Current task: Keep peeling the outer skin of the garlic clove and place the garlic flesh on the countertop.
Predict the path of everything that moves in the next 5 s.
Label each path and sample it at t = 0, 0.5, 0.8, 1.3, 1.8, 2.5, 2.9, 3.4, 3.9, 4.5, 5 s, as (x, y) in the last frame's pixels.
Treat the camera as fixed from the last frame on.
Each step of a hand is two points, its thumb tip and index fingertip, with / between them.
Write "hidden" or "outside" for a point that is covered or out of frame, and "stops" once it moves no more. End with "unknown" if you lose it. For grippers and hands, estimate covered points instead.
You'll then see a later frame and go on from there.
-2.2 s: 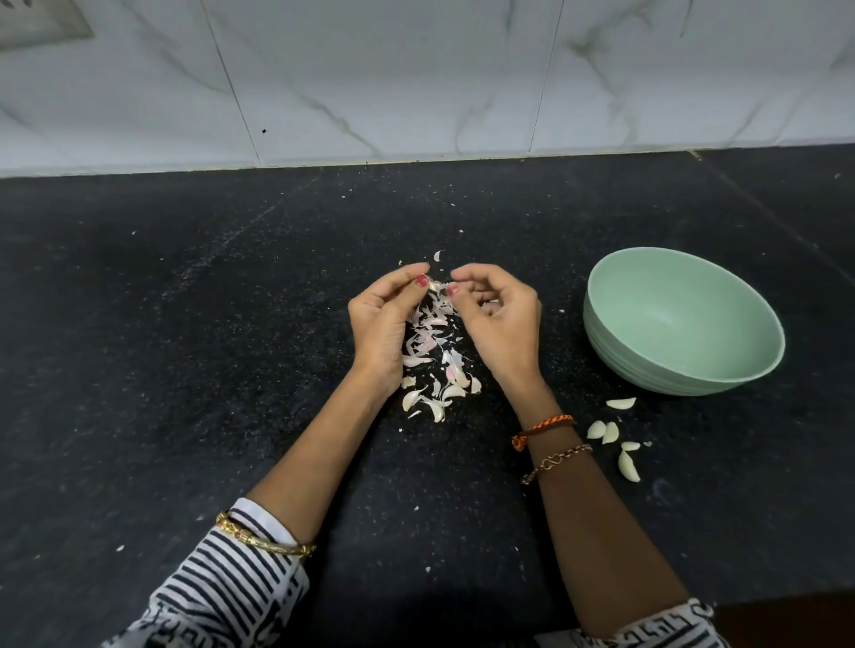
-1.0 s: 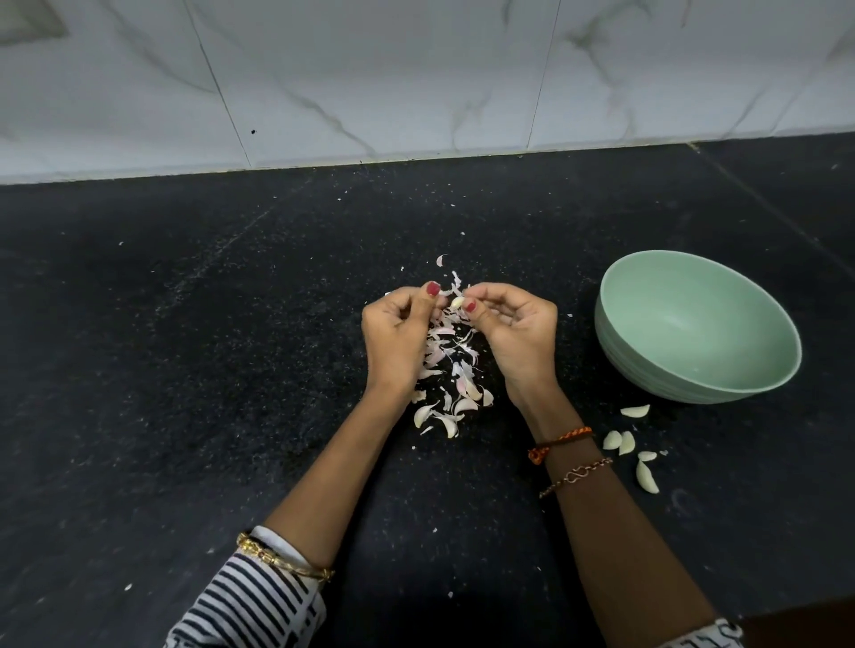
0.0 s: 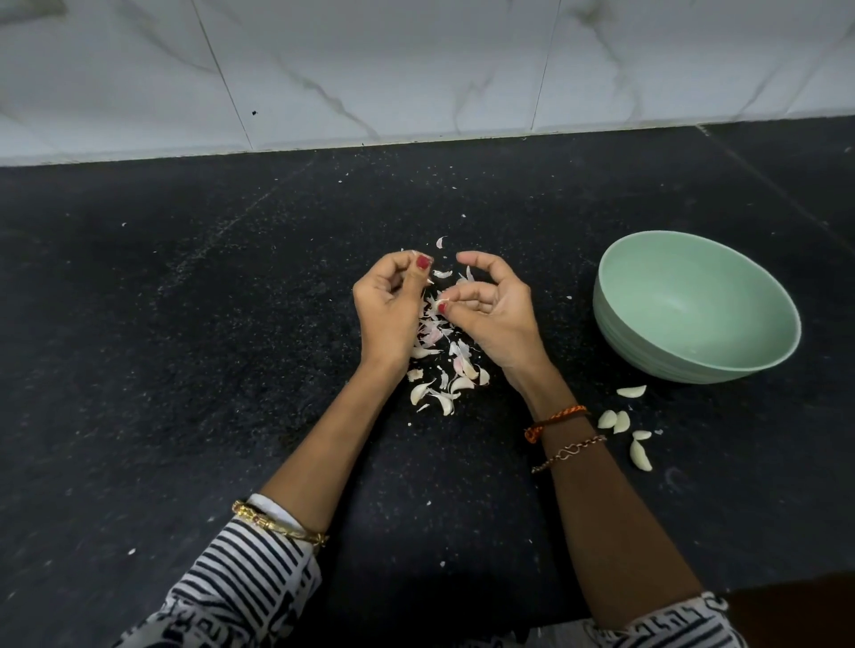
small garlic clove: (440, 305) (457, 275) (451, 281) (453, 282) (455, 286) (451, 279) (464, 284) (463, 293) (464, 289) (484, 292) (541, 355)
left hand: (419, 256)/(430, 257) (432, 274)/(443, 254) (444, 272)/(449, 270) (447, 272)/(450, 272) (450, 278)/(453, 280) (444, 274)/(450, 264) (466, 279)/(462, 280) (463, 291)/(460, 300) (446, 278)/(450, 290) (429, 288)/(429, 312) (439, 298)/(464, 291)
right hand: (440, 302)/(453, 257) (461, 280)/(462, 254) (453, 283)/(450, 269) (461, 282)/(455, 281) (462, 287)/(454, 291) (466, 276)/(461, 264) (464, 276)/(463, 263) (458, 286)/(456, 276) (466, 275)/(460, 263) (497, 280)/(487, 268) (562, 351)/(542, 339)

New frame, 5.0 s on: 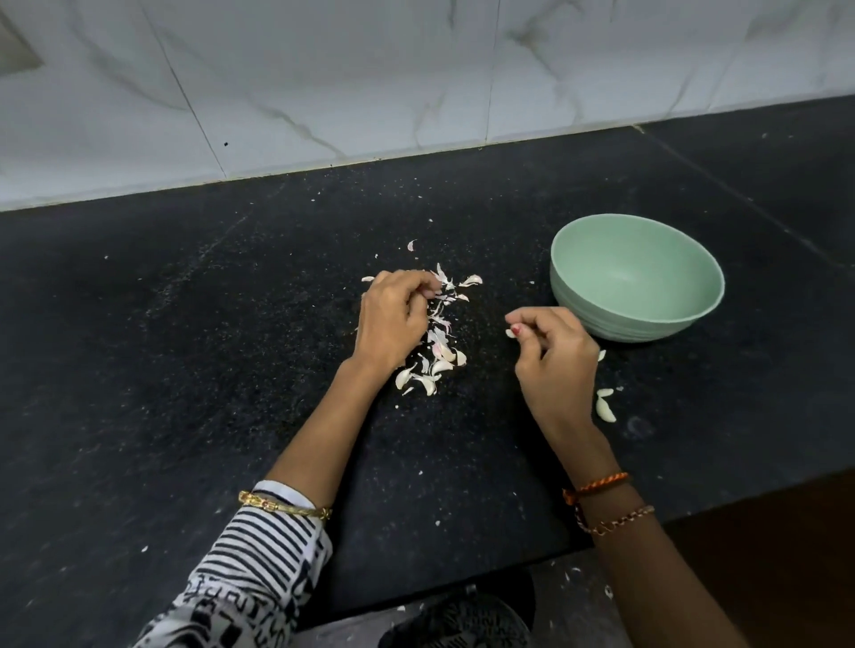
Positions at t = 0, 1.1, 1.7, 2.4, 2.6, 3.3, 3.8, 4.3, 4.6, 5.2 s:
small garlic clove: (510, 333) (583, 371) stops
plump garlic clove: (408, 344) (408, 344) (398, 334) (413, 266) (416, 269) (423, 277) (440, 265) (426, 271) (432, 270) (420, 273)
left hand: (414, 292)/(436, 284) (388, 301)/(415, 288) (376, 265)/(389, 256) (410, 264)/(408, 252) (413, 264)/(411, 249) (414, 272)/(415, 259) (404, 258)/(411, 249) (416, 271)/(414, 258) (422, 277)/(416, 259) (419, 279)/(397, 267)
right hand: (527, 326)/(509, 318) (468, 342)/(441, 312) (393, 325)/(398, 325) (417, 265)/(409, 266) (417, 269)/(411, 273) (423, 277)/(422, 287) (443, 263)/(435, 278) (436, 265)/(427, 268) (439, 262)/(432, 269) (426, 263)/(419, 273)

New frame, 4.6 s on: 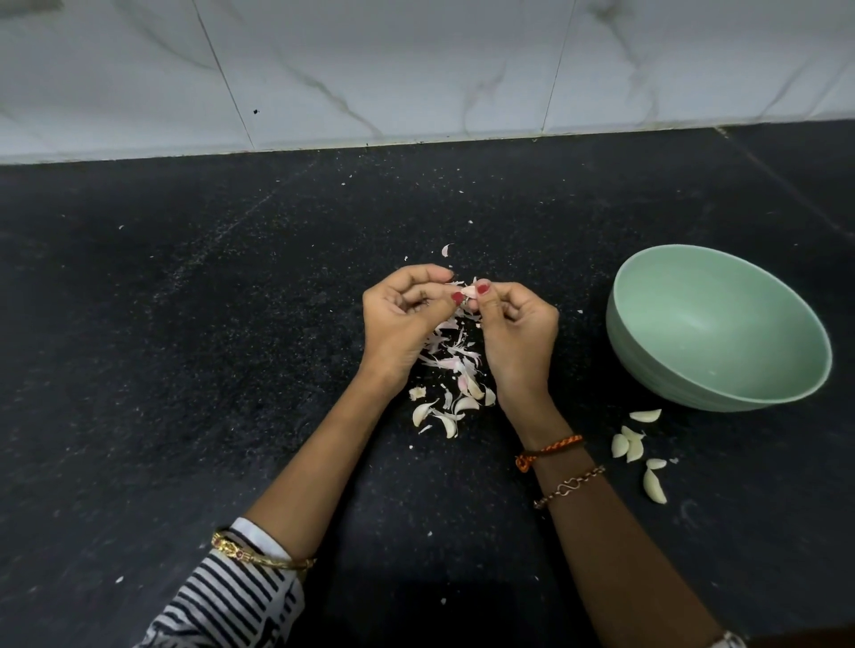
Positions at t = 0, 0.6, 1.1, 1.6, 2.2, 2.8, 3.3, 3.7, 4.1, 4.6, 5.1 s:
left hand: (455, 296)/(451, 277) (452, 300)/(429, 285) (439, 269)/(450, 300) (446, 277)/(452, 287) (458, 281)/(456, 324) (459, 294)/(469, 281) (458, 297)/(468, 280) (459, 303)/(458, 287) (462, 300)/(464, 278) (418, 280)/(431, 275) (457, 285)/(461, 293)
right hand: (477, 280)/(468, 288) (463, 283)/(453, 293) (470, 285)/(468, 282) (452, 296)/(454, 297) (493, 274)/(485, 291) (484, 276)/(478, 298) (480, 280)/(478, 299) (479, 277)/(479, 298) (483, 276)/(484, 297) (485, 273)/(482, 289) (466, 287)/(462, 300)

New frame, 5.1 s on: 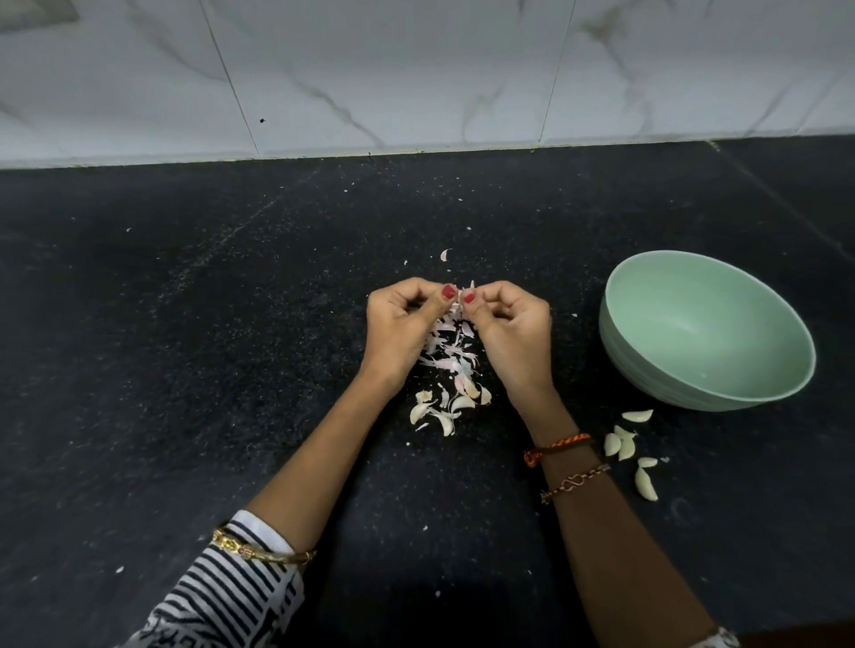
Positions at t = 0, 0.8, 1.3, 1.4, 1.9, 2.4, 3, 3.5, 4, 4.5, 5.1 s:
plump garlic clove: (460, 295) (456, 298) (470, 297) (468, 299) (461, 298) (466, 303) (443, 283) (451, 298) (458, 307) (466, 307) (440, 294)
left hand: (454, 287)/(458, 295) (456, 280)/(451, 314) (457, 285)/(476, 307) (453, 284)/(470, 304) (455, 278)/(462, 316) (459, 283)/(457, 332) (430, 267)/(438, 311) (437, 277)/(424, 322) (449, 281)/(441, 328) (455, 281)/(437, 334) (423, 274)/(435, 304)
right hand: (464, 289)/(460, 301) (475, 279)/(463, 321) (489, 276)/(477, 323) (485, 279)/(475, 321) (480, 280)/(473, 318) (487, 277)/(482, 322) (503, 276)/(487, 312) (461, 282)/(456, 310) (469, 283)/(478, 328) (478, 283)/(484, 330) (464, 302)/(455, 272)

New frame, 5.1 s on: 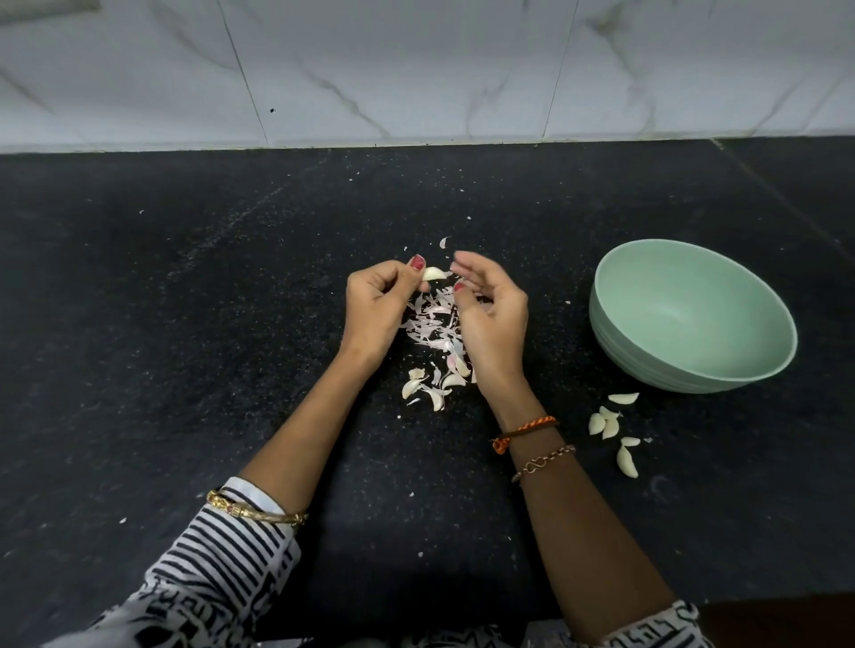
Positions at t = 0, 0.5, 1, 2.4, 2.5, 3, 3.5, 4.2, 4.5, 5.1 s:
plump garlic clove: (434, 274) (451, 295) (452, 290) (505, 312) (530, 334) (611, 417) stops
slim garlic clove: (474, 377) (474, 377) (474, 377) (474, 377) (474, 377) (474, 377) (474, 377) (455, 276) (452, 271) (448, 273)
left hand: (420, 256)/(429, 285) (448, 271)/(445, 311) (442, 276)/(447, 274) (440, 295)/(445, 275) (438, 292)/(449, 275) (437, 301)/(450, 292) (401, 294)/(428, 265) (419, 272)/(429, 261) (447, 276)/(451, 278) (445, 279)/(447, 270)
right hand: (459, 285)/(450, 255) (461, 277)/(441, 277) (465, 273)/(457, 271) (492, 307)/(489, 293) (519, 332)/(518, 316) (600, 402)/(615, 385) (511, 344)/(490, 310) (451, 281)/(444, 279) (461, 260)/(460, 264) (454, 268)/(460, 267)

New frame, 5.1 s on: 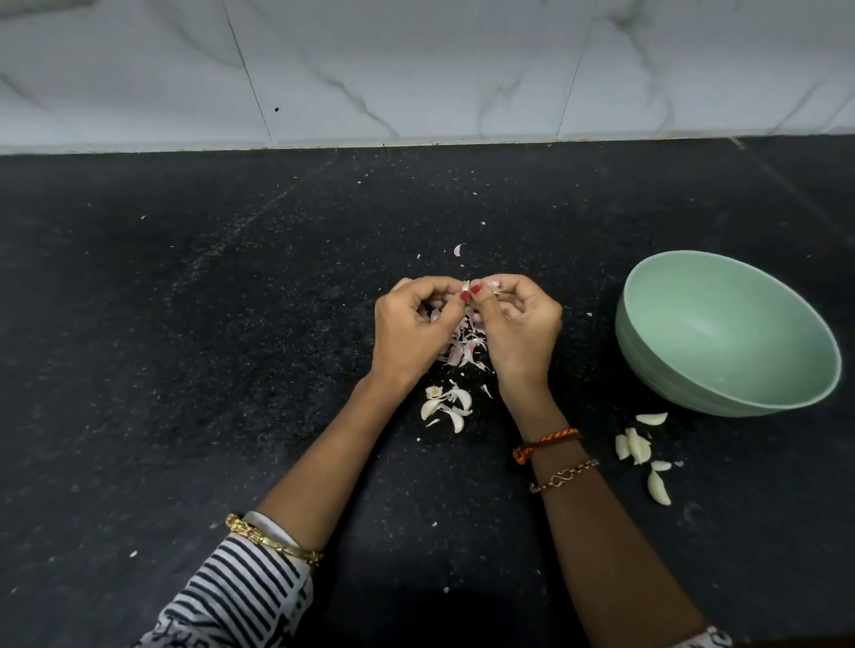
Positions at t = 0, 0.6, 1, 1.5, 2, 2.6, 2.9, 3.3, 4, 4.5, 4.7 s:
slim garlic clove: (468, 287) (457, 297) (464, 287) (458, 300) (466, 287) (466, 295) (462, 295) (463, 293) (450, 302) (477, 279) (467, 289)
left hand: (464, 292)/(466, 283) (458, 296)/(460, 293) (460, 291)/(462, 277) (451, 303)/(455, 296) (448, 290)/(450, 277) (459, 301)/(456, 289) (456, 297)/(456, 280) (455, 298)/(453, 276) (445, 301)/(438, 284) (446, 285)/(461, 288) (454, 290)/(463, 282)
right hand: (474, 281)/(480, 281) (463, 296)/(459, 286) (466, 290)/(466, 280) (463, 299)/(456, 290) (468, 295)/(468, 281) (472, 297)/(468, 283) (473, 296)/(466, 287) (469, 295)/(466, 280) (467, 296)/(459, 300) (478, 286)/(475, 266) (472, 293)/(468, 274)

